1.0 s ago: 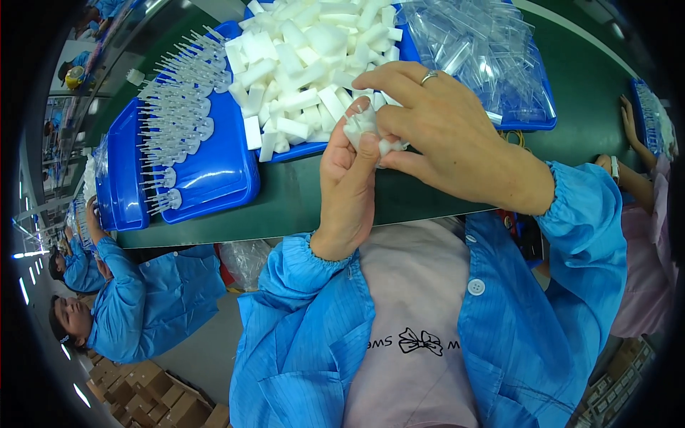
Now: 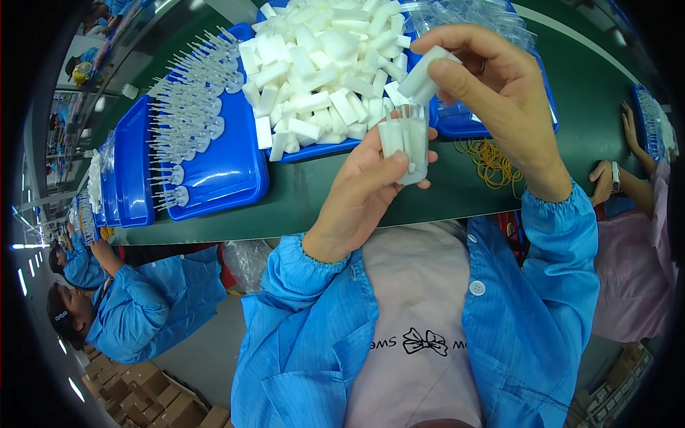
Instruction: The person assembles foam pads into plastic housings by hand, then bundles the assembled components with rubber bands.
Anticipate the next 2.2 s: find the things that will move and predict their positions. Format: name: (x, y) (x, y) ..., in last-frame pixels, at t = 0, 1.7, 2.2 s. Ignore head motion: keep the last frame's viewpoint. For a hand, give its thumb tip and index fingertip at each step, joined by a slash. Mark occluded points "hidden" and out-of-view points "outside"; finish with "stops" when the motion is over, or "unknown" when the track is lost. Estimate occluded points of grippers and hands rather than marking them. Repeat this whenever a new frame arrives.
clear plastic housing with foam pads: (405, 147) (419, 149) (409, 146)
white foam pad: (427, 75) (416, 129) hidden
left hand: (398, 139)/(416, 117) (399, 134)/(430, 133) (379, 131)/(416, 126)
right hand: (439, 70)/(418, 46) (434, 157)/(412, 113) (425, 191)/(396, 108)

